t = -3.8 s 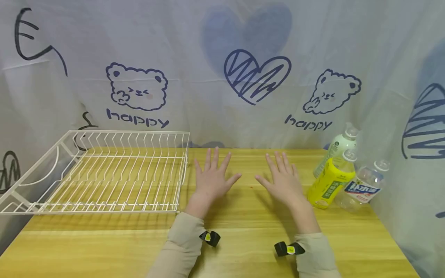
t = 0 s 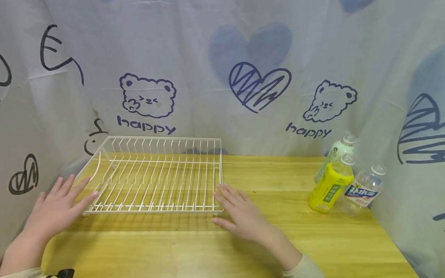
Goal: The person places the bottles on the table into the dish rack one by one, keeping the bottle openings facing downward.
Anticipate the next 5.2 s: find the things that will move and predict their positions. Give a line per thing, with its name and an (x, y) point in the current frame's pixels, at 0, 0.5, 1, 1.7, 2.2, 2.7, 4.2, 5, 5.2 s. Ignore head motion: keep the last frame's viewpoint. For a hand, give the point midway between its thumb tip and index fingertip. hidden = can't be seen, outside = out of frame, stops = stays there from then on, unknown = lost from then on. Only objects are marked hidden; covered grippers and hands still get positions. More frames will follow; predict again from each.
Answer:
white wire dish rack: (159, 177) (176, 176) (190, 175) (213, 175) (225, 174) (232, 173) stops
left hand: (98, 182) (115, 183) (134, 185) (161, 182) unknown
right hand: (212, 202) (232, 198) (250, 197) (272, 197) (284, 195) (292, 193) (322, 195) (318, 195) (317, 195)

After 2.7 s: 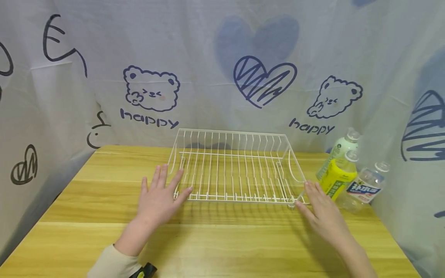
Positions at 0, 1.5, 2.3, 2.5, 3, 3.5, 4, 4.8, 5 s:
yellow-label bottle: (334, 181) (334, 181) (332, 178) (333, 178) (330, 173) (331, 167) (330, 160) (290, 162) (280, 165)
right hand: (295, 189) (324, 191) (320, 191) (319, 191) (317, 191) (321, 179) (323, 171) (301, 169) (293, 170)

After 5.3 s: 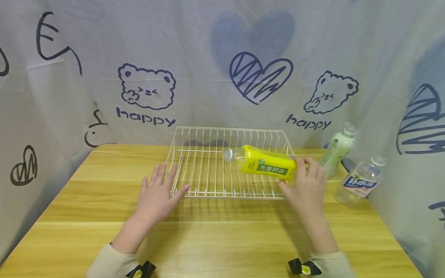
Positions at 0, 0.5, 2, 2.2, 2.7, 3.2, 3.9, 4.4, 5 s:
yellow-label bottle: (268, 163) (262, 167) (250, 171) (249, 169) (241, 158) (251, 162) (258, 168) (264, 166) (272, 166)
left hand: (183, 172) (194, 167) (226, 169) (225, 169) (217, 164) (224, 170) (229, 175) (234, 172) (205, 171)
right hand: (284, 169) (282, 169) (271, 169) (271, 167) (285, 159) (283, 160) (282, 163) (289, 164) (298, 162)

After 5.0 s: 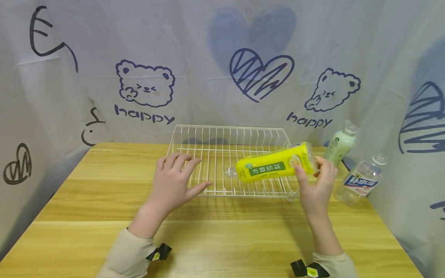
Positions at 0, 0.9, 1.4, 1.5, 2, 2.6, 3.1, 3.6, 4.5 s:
yellow-label bottle: (273, 164) (261, 155) (241, 141) (233, 137) (211, 132) (203, 136) stops
left hand: (204, 170) (180, 160) (179, 162) unknown
right hand: (298, 161) (284, 151) (260, 132) (251, 128) (220, 119) (209, 121) (205, 120) (200, 115) (202, 113)

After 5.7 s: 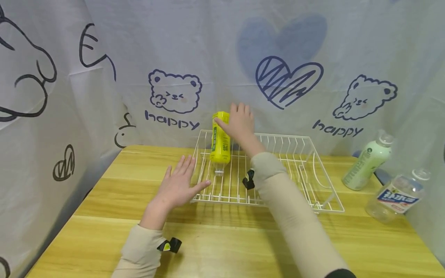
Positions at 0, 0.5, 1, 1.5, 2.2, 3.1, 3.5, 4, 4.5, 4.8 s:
clear bottle with blue and white label: (398, 198) (398, 198) (398, 198) (398, 198) (398, 198) (398, 198) (398, 198) (398, 198) (393, 192) (390, 192)
right hand: (222, 115) (227, 115) (255, 127) (296, 150) (348, 183) (386, 207) (392, 208) (386, 206) (373, 202) (371, 200)

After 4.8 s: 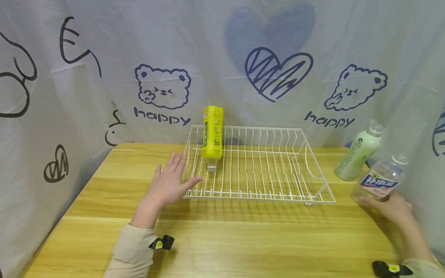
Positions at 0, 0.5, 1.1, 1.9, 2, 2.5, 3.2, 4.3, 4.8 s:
clear bottle with blue and white label: (379, 182) (371, 180) (364, 174) (354, 163) (350, 160) (330, 154) (304, 156) (283, 165) (281, 163)
right hand: (363, 191) (357, 189) (358, 180) (349, 169) (348, 168) (335, 158) (319, 159) (304, 163) (304, 161)

